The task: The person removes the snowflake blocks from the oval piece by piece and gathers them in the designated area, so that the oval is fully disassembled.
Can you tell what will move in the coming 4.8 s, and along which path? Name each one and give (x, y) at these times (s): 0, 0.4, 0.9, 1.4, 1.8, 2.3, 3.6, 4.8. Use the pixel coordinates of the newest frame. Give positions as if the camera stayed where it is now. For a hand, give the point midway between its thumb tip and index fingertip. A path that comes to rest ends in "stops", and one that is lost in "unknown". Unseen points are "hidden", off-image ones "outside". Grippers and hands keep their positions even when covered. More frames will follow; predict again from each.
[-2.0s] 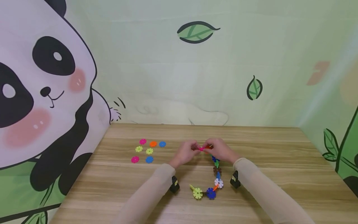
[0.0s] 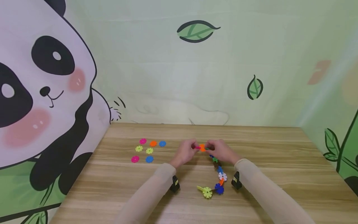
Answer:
pink snowflake block: (197, 148) (196, 148) (188, 147) (178, 145) (172, 145) (165, 149) (161, 151) (161, 151)
left hand: (196, 146) (195, 147) (188, 145) (178, 143) (172, 143) (166, 145) (162, 146) (182, 143)

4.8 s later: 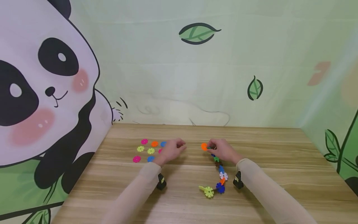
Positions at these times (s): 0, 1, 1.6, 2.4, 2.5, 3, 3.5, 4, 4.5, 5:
orange snowflake block: (204, 147) (203, 148) (201, 148) (199, 150) (199, 150) (198, 151) (198, 151) (195, 150) (189, 148) (179, 148)
multicolored chain of snowflake blocks: (224, 177) (223, 176) (223, 175) (228, 167) stops
left hand: (183, 143) (197, 144) (196, 145) (195, 146) (195, 146) (195, 147) (195, 147) (193, 146) (187, 143) (178, 144)

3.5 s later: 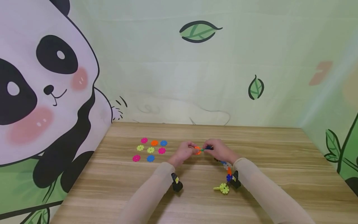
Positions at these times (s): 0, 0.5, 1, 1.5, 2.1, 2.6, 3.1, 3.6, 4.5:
orange snowflake block: (198, 151) (195, 149) (190, 147) (179, 147) (167, 151) (163, 157) (162, 159) stops
left hand: (195, 146) (193, 145) (187, 143) (178, 143) (167, 148) (163, 154) (161, 155) (165, 150) (193, 147)

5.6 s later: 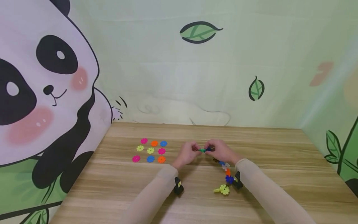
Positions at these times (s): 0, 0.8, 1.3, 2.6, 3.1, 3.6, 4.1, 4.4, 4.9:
teal green snowflake block: (202, 151) (200, 150) (200, 150) (196, 150) (186, 148) (177, 145) stops
left hand: (197, 148) (197, 148) (198, 148) (194, 148) (184, 147) (177, 143) (173, 144) stops

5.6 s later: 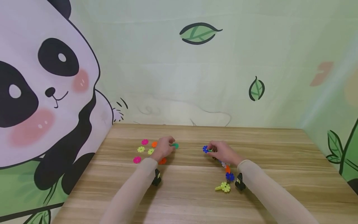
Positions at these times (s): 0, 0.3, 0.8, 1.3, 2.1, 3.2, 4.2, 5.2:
dark blue snowflake block: (206, 149) (206, 149) (205, 149) (202, 150) (201, 152) (200, 154) (194, 152) (183, 157)
left hand: (174, 142) (177, 143) (186, 145) (194, 147) (197, 149) (196, 151) (191, 149) (182, 153)

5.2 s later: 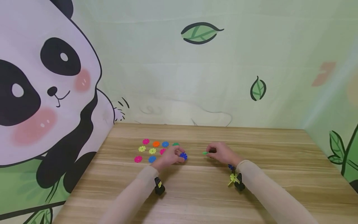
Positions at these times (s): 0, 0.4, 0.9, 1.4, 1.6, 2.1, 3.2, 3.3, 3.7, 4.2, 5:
dark blue snowflake block: (183, 156) (177, 154) (175, 152) stops
left hand: (182, 153) (177, 151) (174, 150) (174, 149) (173, 149) (174, 146) (199, 150) stops

